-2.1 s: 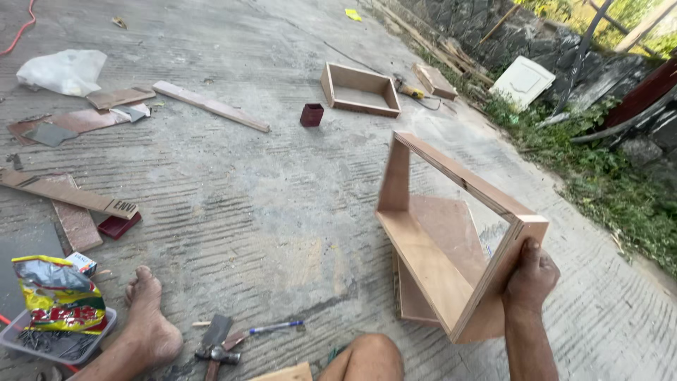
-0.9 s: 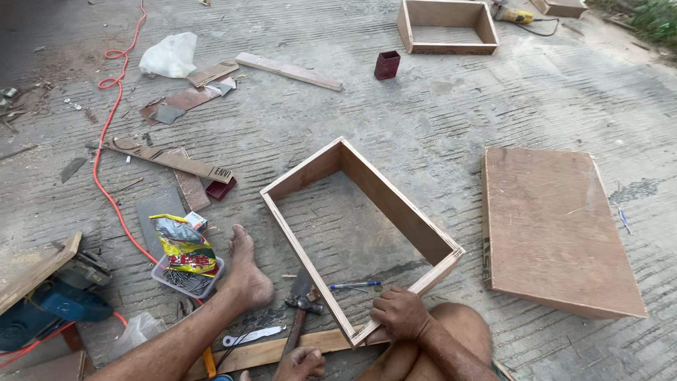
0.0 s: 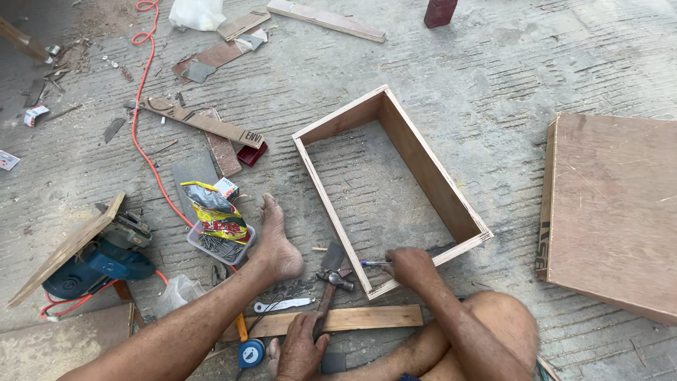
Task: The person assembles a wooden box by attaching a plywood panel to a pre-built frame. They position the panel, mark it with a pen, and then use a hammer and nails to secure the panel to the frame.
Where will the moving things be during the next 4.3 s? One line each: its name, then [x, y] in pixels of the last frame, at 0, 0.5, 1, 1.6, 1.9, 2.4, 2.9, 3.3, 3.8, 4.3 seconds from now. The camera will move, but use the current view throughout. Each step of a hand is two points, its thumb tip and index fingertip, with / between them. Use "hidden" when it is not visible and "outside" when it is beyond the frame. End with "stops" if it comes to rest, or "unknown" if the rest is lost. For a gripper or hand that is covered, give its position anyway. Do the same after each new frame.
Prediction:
open plywood box frame: [389, 190] [389, 190] [386, 189] [399, 202] stops
plywood panel: [619, 212] [619, 212] [619, 212] outside outside outside [470, 176] [396, 184] [403, 196] [425, 195]
blue ballpoint pen: [379, 264] [370, 249] [470, 285] [588, 305] [609, 305] [662, 290] [493, 290] [418, 295] [474, 302] [516, 262]
left hand: [265, 195]/[265, 214] [257, 194]/[260, 212] [386, 299]/[362, 273] [316, 212]/[301, 214] [307, 211]/[294, 218] [256, 214]/[257, 228] [247, 215]/[250, 231] [236, 214]/[243, 228] [261, 205]/[257, 221] [274, 200]/[267, 212]
right hand: [381, 271]/[391, 265] [375, 246]/[376, 245] [500, 281]/[492, 275] [613, 271]/[606, 281] [646, 261]/[649, 270] outside [510, 243]/[508, 240] [418, 239]/[414, 245] [464, 275]/[469, 273] [511, 230]/[520, 227]

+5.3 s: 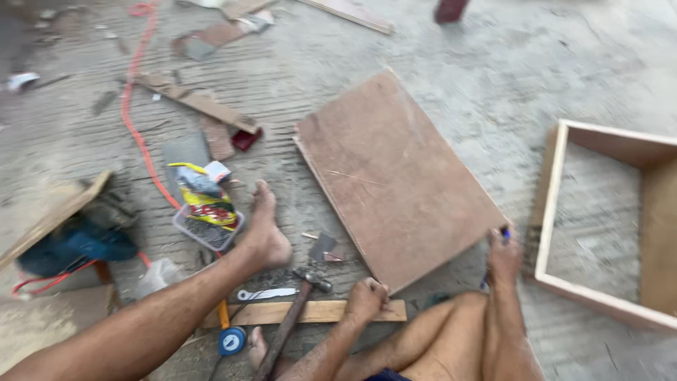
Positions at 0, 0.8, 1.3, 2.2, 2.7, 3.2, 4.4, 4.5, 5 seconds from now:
plywood panel: [396, 182] [411, 190] [404, 192] stops
left hand: [260, 182]/[257, 189] [272, 186]/[260, 200] [271, 187]/[260, 207] [278, 195]/[266, 209] [277, 186]/[271, 199] [265, 189]/[256, 204] [283, 188]/[274, 208] [286, 187]/[273, 207] [287, 187]/[271, 203]
right hand: [493, 225]/[500, 220] [500, 231]/[507, 223] stops

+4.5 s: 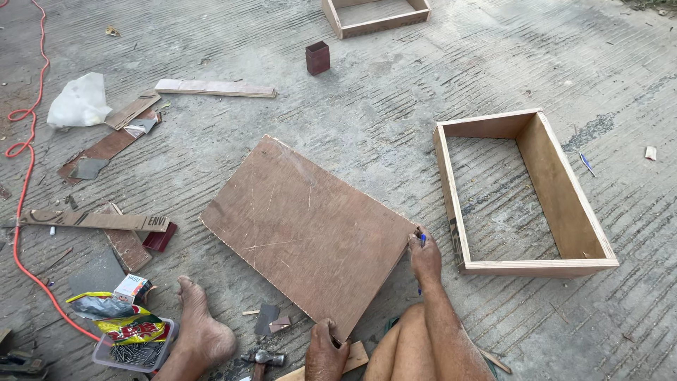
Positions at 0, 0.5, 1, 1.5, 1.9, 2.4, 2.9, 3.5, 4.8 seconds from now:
plywood panel: [309, 233] [310, 233] [305, 247] [377, 199] [455, 171] [457, 173] [461, 168] [472, 166] [468, 167]
blue ballpoint pen: [421, 255] [424, 256] [424, 255] [464, 280] [485, 283] [486, 297] [479, 289] [483, 295] [487, 301]
left hand: [182, 277]/[186, 299] [184, 276]/[182, 296] [212, 267]/[208, 280] [350, 260]/[336, 250] [431, 196]/[423, 192] [427, 203]/[417, 192] [438, 194]/[428, 186] [453, 192]/[438, 183] [450, 200]/[426, 181]
right hand: [411, 235]/[419, 225] [411, 237]/[419, 226] [402, 252]/[408, 258] [473, 247]/[469, 249] [503, 253]/[494, 257] [494, 265]/[492, 266] [488, 262]/[485, 260] [495, 265]/[495, 262] [496, 271]/[487, 266]

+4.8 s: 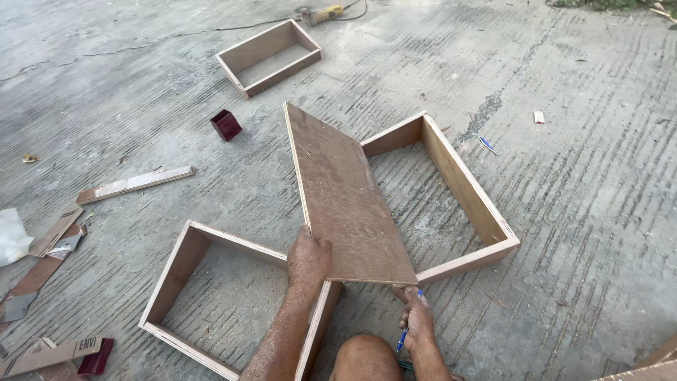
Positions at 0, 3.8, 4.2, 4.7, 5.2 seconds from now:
plywood panel: [345, 201] [282, 379] outside outside outside
blue ballpoint pen: [410, 320] hidden hidden hidden [393, 365]
left hand: [323, 243]/[302, 230] outside outside outside outside
right hand: [409, 287]/[405, 283] outside outside outside outside/[394, 379]

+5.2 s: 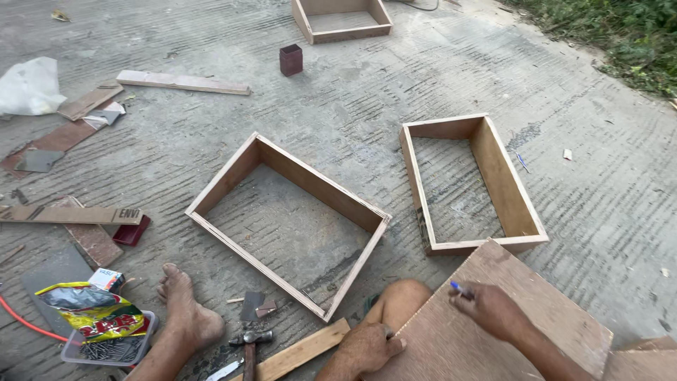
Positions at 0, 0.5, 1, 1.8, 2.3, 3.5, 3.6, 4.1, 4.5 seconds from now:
open plywood box frame: [288, 224] [298, 215] [259, 130] [260, 139] stops
open plywood box frame: [471, 184] [469, 174] [468, 170] [447, 177] [428, 187] [435, 182] stops
plywood panel: [497, 323] [491, 244] [491, 244] [491, 244] [491, 244] [449, 194] [445, 180] [433, 181] [430, 181]
blue ballpoint pen: [463, 291] [453, 237] [444, 229] [408, 228] [399, 245] [542, 231] [536, 224] [517, 242] [518, 242]
left hand: [398, 340]/[387, 335] [339, 288]/[337, 284] [271, 216]/[266, 207] [186, 253]/[182, 264] [188, 254]/[187, 269] [378, 239]/[380, 243] [379, 227]/[381, 234] [385, 223]/[381, 229] [400, 260]/[390, 258]
right hand: [455, 306]/[457, 303] [440, 238]/[442, 231] [423, 237]/[436, 228] [394, 233]/[404, 227] [387, 256]/[394, 245] [518, 216]/[512, 218] [515, 209]/[510, 214] [503, 232]/[509, 232] [503, 235]/[502, 235]

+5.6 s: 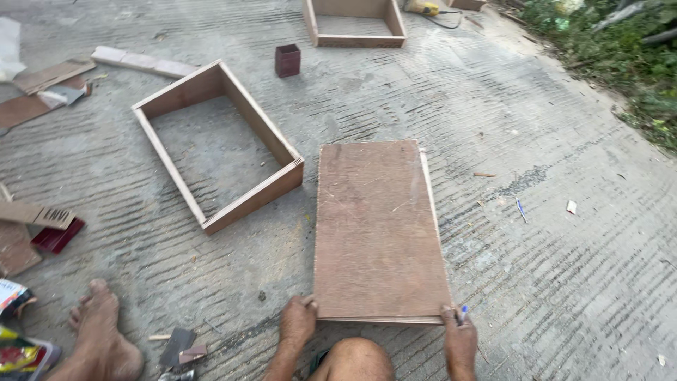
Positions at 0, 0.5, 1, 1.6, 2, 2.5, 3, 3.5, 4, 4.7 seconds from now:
plywood panel: [378, 230] [376, 237] [379, 231] [377, 234] [382, 232] [381, 234] [373, 234] [371, 232] [368, 246] [366, 253]
blue ballpoint pen: [463, 316] [421, 331] [420, 343] [418, 347] [420, 352] [426, 355] [432, 354] [432, 354] [439, 353] [439, 352]
left hand: [316, 302]/[312, 297] [288, 280]/[286, 274] [292, 259]/[289, 260] [290, 258]/[286, 258] [295, 260]/[287, 259] [283, 303]/[275, 301] [287, 305]/[280, 303] [288, 316]/[280, 303] stops
right hand: [444, 306]/[443, 314] [415, 320]/[420, 317] [401, 334]/[425, 312] [400, 336]/[419, 315] [400, 340]/[420, 320] [404, 343]/[424, 322] [405, 345]/[426, 325] [413, 345]/[425, 325] stops

